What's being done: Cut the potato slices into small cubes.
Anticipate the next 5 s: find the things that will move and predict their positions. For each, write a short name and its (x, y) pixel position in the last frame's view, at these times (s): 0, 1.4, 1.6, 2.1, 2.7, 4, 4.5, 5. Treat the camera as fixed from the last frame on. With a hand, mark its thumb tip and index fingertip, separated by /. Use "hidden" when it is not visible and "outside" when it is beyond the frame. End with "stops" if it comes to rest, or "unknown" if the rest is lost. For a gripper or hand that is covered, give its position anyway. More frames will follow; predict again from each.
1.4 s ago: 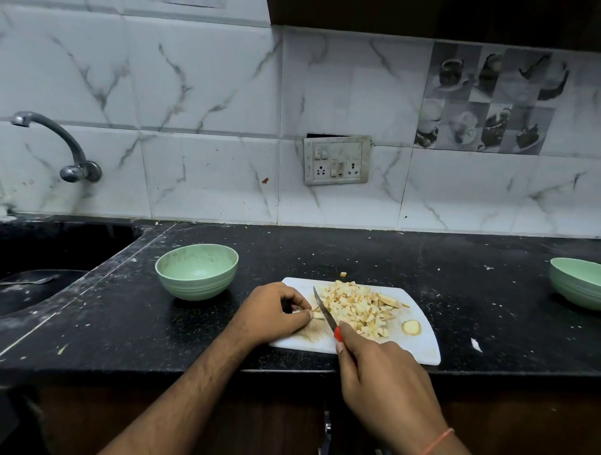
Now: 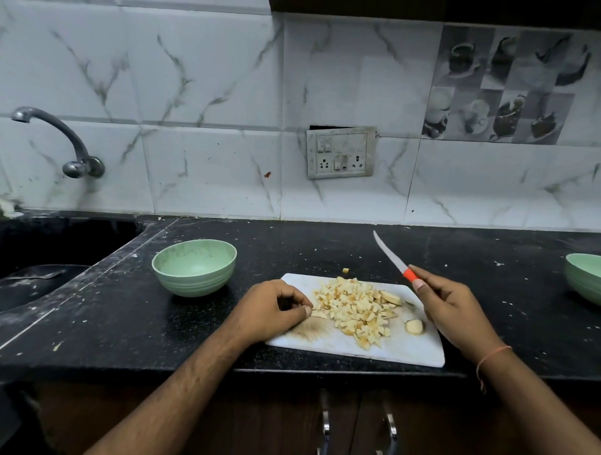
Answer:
small knife with orange handle: (401, 265) (402, 269) (403, 270) (402, 270) (403, 269) (424, 261) stops
round potato slice: (391, 298) (391, 298) (391, 298) (391, 298) (391, 298) (391, 298) (391, 301) (387, 286)
left hand: (310, 309)/(311, 308) (282, 297)/(294, 298) (272, 294)/(283, 299) (282, 297)/(291, 306) (312, 314)/(323, 296) (388, 291)/(398, 289) (391, 297)/(399, 293) (385, 285)/(387, 279)
right hand: (415, 280)/(407, 264) (419, 279)/(409, 270) (420, 279)/(409, 271) (419, 279)/(409, 270) (420, 278)/(410, 270) (437, 271)/(426, 263) stops

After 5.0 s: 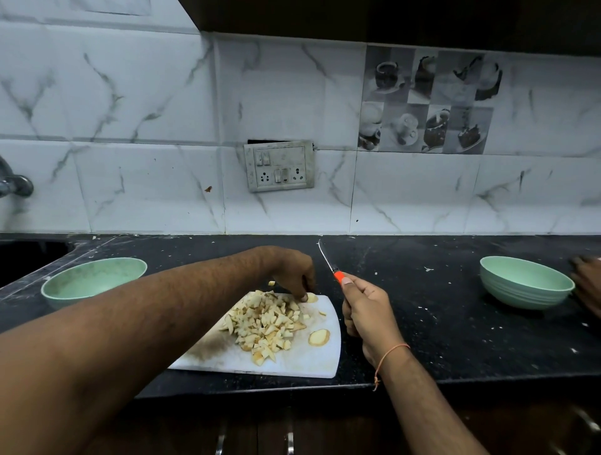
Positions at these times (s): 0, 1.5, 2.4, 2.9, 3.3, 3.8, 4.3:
small knife with orange handle: (334, 269) (221, 339) (214, 338) (208, 326) (206, 342) (204, 325) (205, 332)
round potato slice: (309, 297) (207, 294) (216, 321) (216, 319) (215, 320) stops
left hand: (305, 296)/(312, 290) (205, 292)/(208, 284) (212, 324)/(218, 301) (214, 329)/(216, 307) stops
right hand: (346, 280)/(338, 272) (232, 365)/(232, 327) (217, 349)/(225, 336) (220, 352)/(216, 310) (214, 358)/(218, 324) (213, 346)/(213, 313) (211, 361)/(214, 315)

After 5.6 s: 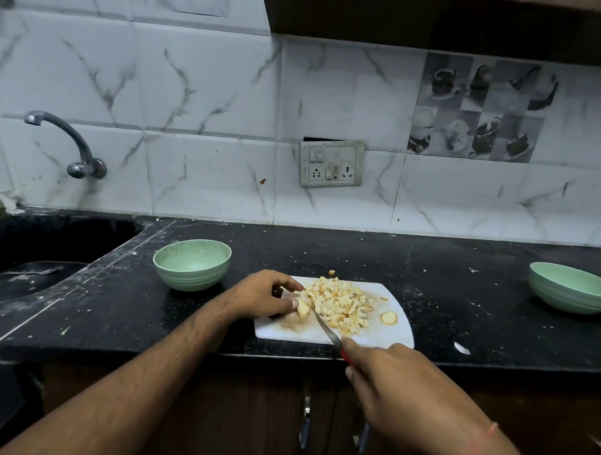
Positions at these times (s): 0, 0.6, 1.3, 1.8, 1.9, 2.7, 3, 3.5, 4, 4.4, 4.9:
small knife with orange handle: (334, 339) (331, 339) (318, 329) (318, 323) (313, 320) (311, 312) (295, 307) (303, 313) (295, 320) (299, 314) (296, 322)
round potato slice: (302, 308) (302, 314) (296, 310) (295, 310) (294, 309) (294, 311) (292, 311) (289, 312) (285, 309) stops
left hand: (297, 305)/(302, 290) (297, 313)/(304, 306) (289, 306)/(289, 300) (296, 311)/(292, 302) (297, 310)/(292, 303) (291, 312)/(291, 305) (289, 312)/(289, 303) (288, 313)/(286, 301) (286, 313)/(284, 299) stops
right hand: (344, 358)/(334, 324) (341, 362)/(335, 327) (325, 346)/(321, 316) (325, 337)/(321, 306) (319, 334)/(316, 304) (321, 327)/(313, 299) (305, 331)/(298, 302) (313, 328)/(305, 299) (307, 343)/(299, 308) (310, 327)/(301, 300) (312, 345)/(302, 315)

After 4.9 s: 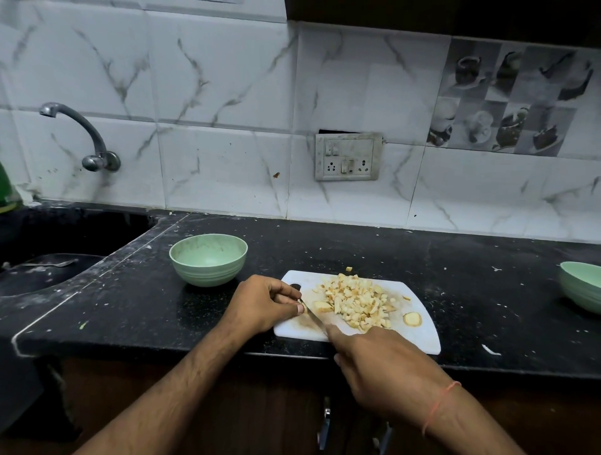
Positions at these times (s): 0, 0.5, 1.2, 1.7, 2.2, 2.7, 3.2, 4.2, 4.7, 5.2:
small knife with orange handle: (318, 322) (389, 269) (408, 264) (422, 261) (421, 261) (421, 259) (413, 259) (335, 304) stops
round potato slice: (412, 319) (412, 319) (412, 319) (416, 318) (426, 329) (356, 296) (298, 268) (307, 280) (314, 295) (313, 295)
left hand: (301, 310)/(299, 299) (305, 311)/(306, 296) (372, 286)/(378, 281) (416, 317)/(416, 308) (437, 347)/(418, 324) (402, 284)/(405, 285) (289, 266)/(296, 265) (299, 276)/(304, 277) (309, 289)/(310, 284) (311, 298)/(316, 279)
right hand: (335, 346)/(324, 314) (405, 290)/(397, 265) (423, 277)/(414, 263) (434, 275)/(427, 261) (433, 273)/(426, 261) (435, 274)/(427, 261) (424, 277)/(420, 259) (348, 328)/(342, 289) (347, 318)/(340, 315) (347, 315)/(344, 320)

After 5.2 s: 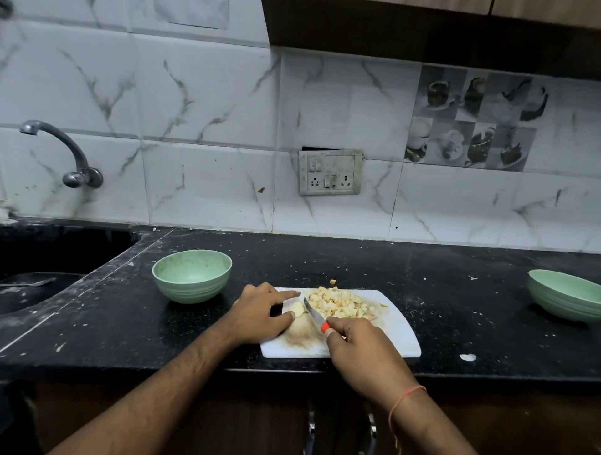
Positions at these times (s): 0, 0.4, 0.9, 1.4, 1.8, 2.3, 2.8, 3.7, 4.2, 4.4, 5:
small knife with orange handle: (318, 319) (317, 319) (316, 317) (297, 306) (300, 318) (300, 310) (295, 310) (293, 310) (292, 316) (298, 330) (291, 312)
left hand: (294, 312)/(300, 293) (293, 312)/(293, 296) (293, 311)/(289, 300) (293, 313)/(289, 307) (293, 313)/(288, 305) (294, 317)/(287, 309) (292, 314)/(288, 307) (286, 311)/(286, 315) (288, 311)/(287, 313) (288, 310)/(286, 314) (281, 313)/(285, 319)
right hand: (329, 327)/(326, 333) (326, 332)/(325, 337) (324, 331)/(320, 305) (309, 326)/(304, 302) (310, 345)/(303, 306) (311, 326)/(306, 298) (305, 331)/(300, 299) (301, 328)/(299, 299) (304, 345)/(298, 306) (308, 353)/(303, 311) (299, 332)/(297, 303)

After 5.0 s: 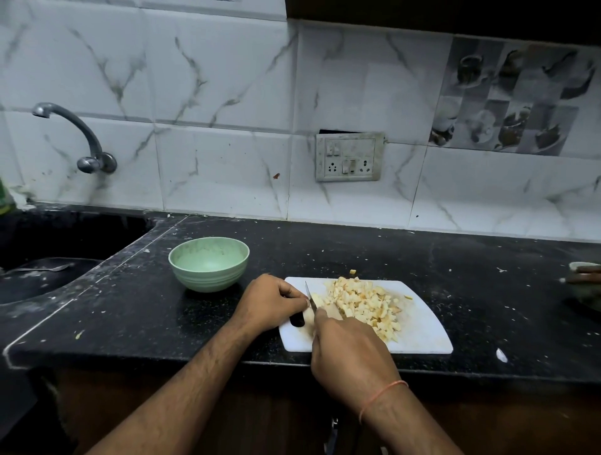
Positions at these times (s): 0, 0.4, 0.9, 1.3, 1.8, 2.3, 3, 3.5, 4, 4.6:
small knife with orange handle: (313, 304) (311, 303) (338, 297) (341, 299) (340, 300) (339, 304) (335, 314) (335, 314) (335, 314) (322, 307)
left hand: (301, 304)/(306, 310) (302, 302)/(307, 307) (302, 298)/(321, 281) (309, 298)/(328, 289) (317, 307)/(318, 295) (318, 304)/(309, 302) (319, 297)/(313, 301) (287, 310)/(305, 299) (307, 305)/(311, 298) (313, 306)/(314, 304)
right hand: (322, 325)/(319, 294) (321, 330)/(318, 292) (347, 317)/(340, 291) (353, 313)/(345, 293) (357, 317)/(347, 300) (350, 316)/(343, 297) (345, 328)/(340, 301) (347, 327)/(341, 308) (345, 327)/(339, 300) (332, 324)/(327, 296)

